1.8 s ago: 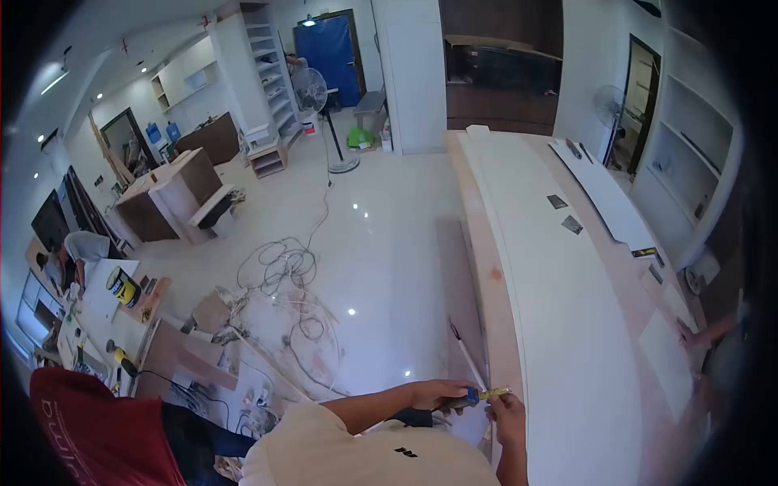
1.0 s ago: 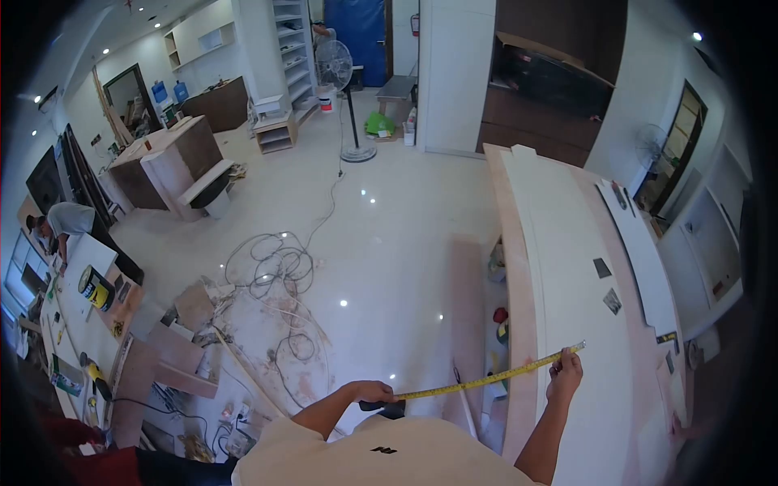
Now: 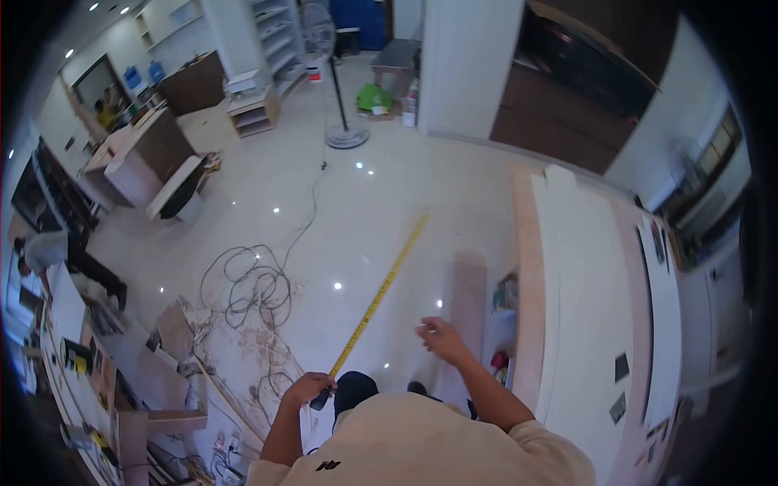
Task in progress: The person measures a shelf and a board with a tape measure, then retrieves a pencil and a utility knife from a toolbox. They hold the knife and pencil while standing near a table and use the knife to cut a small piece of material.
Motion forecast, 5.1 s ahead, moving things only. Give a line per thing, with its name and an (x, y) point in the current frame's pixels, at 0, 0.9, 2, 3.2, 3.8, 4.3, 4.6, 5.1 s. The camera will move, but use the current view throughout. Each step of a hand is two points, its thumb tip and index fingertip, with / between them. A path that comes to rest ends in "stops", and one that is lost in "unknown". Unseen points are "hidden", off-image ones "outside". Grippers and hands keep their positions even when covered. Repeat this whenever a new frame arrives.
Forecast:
blue and black tape measure with yellow blade: (321, 396) (244, 216) (211, 122) (255, 63) (271, 55) (273, 60) (274, 58) (275, 68)
left hand: (331, 381)/(334, 389) (256, 212)/(255, 221) (214, 116)/(214, 121) (257, 58)/(257, 61) (272, 53)/(272, 55) (275, 59)/(274, 60) (276, 57)/(275, 58) (276, 67)/(275, 68)
right hand: (420, 327)/(421, 327) (346, 145)/(344, 150) (273, 94)/(275, 96) (263, 61)/(262, 63) (284, 52)/(284, 54) (292, 57)/(292, 59) (293, 64)/(292, 66) (288, 83)/(288, 84)

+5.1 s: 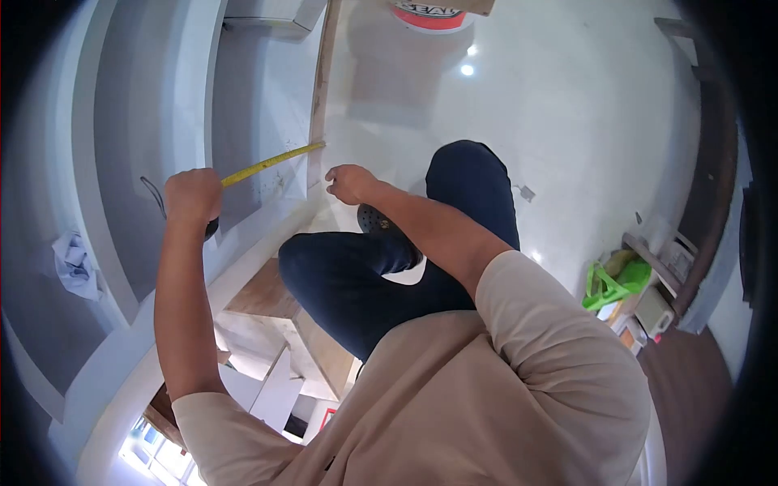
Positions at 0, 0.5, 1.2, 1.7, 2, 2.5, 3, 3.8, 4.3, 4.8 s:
blue and black tape measure with yellow blade: (212, 224) (230, 203) (232, 206) (229, 207) (228, 208) (230, 210) (230, 210) (231, 213) (229, 213) (238, 266)
left hand: (204, 195)/(205, 194) (225, 179)/(224, 179) (228, 181)/(226, 181) (227, 183)/(223, 182) (226, 184)/(223, 182) (226, 184)/(223, 183) (226, 185)/(224, 183) (228, 187)/(224, 186) (225, 185)/(223, 185) (218, 172)/(219, 169)
right hand: (333, 189)/(332, 184) (360, 197)/(352, 193) (363, 191)/(354, 187) (363, 186)/(356, 183) (366, 187)/(358, 183) (369, 187)/(361, 183) (372, 187)/(364, 182) (371, 185)/(362, 181) (375, 181)/(366, 180) (378, 136)/(382, 126)

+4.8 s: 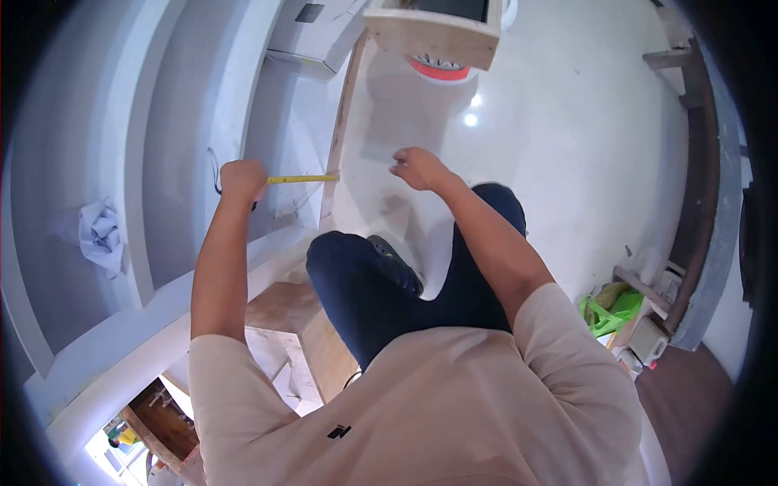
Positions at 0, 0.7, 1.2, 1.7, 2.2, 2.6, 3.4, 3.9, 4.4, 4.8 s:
blue and black tape measure with yellow blade: (264, 265) (298, 376) hidden hidden hidden hidden hidden hidden hidden hidden
left hand: (249, 185)/(250, 182) (297, 374)/(323, 372) unknown
right hand: (393, 170)/(397, 162) (386, 413)/(381, 403) unknown

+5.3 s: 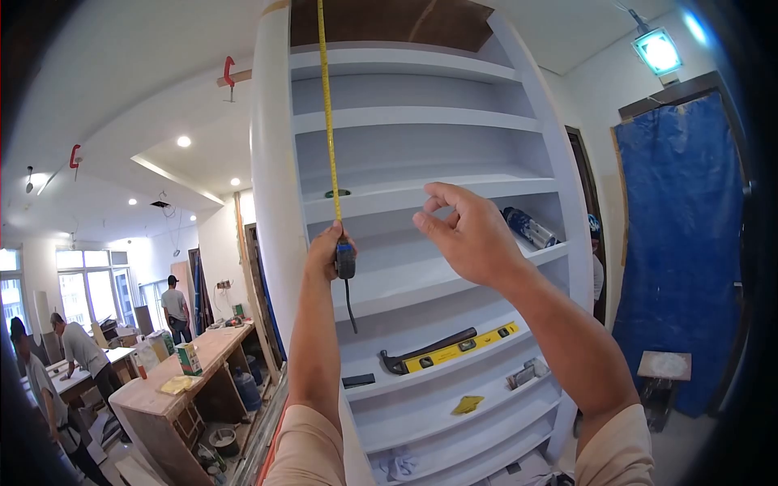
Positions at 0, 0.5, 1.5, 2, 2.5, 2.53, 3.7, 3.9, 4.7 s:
right hand: (423, 220)/(432, 194) (425, 220)/(434, 194) (443, 216)/(452, 191) (447, 220)/(454, 193) (450, 218)/(457, 192) (450, 218)/(458, 191) (468, 217)/(475, 192) stops

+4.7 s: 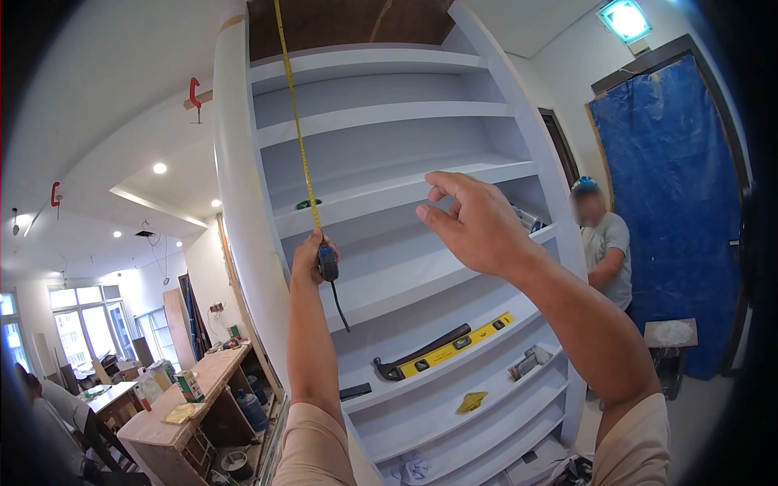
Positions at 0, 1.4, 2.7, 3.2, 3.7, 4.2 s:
blue and black tape measure with yellow blade: (327, 262) (326, 264) (417, 333) (564, 375) (577, 320) (589, 289)
left hand: (315, 227)/(326, 240) (316, 229)/(325, 241) (393, 264)/(403, 270) (499, 211)/(506, 220) (524, 174)/(530, 183) (545, 213)/(542, 219)
right hand: (428, 211)/(436, 185) (432, 213)/(438, 185) (408, 327)/(409, 307) (544, 353)/(534, 362) (563, 286)/(553, 295) (581, 253)/(573, 261)

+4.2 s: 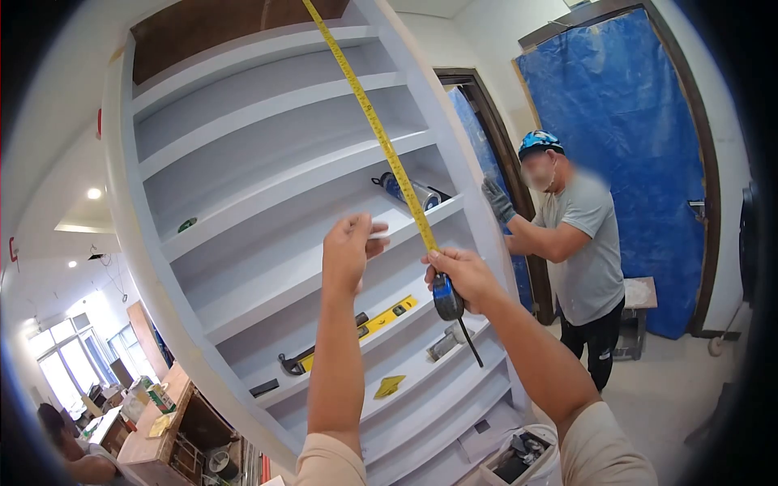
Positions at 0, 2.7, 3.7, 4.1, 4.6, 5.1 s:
blue and black tape measure with yellow blade: (446, 296) hidden (359, 485) (257, 465) (253, 442) (248, 457)

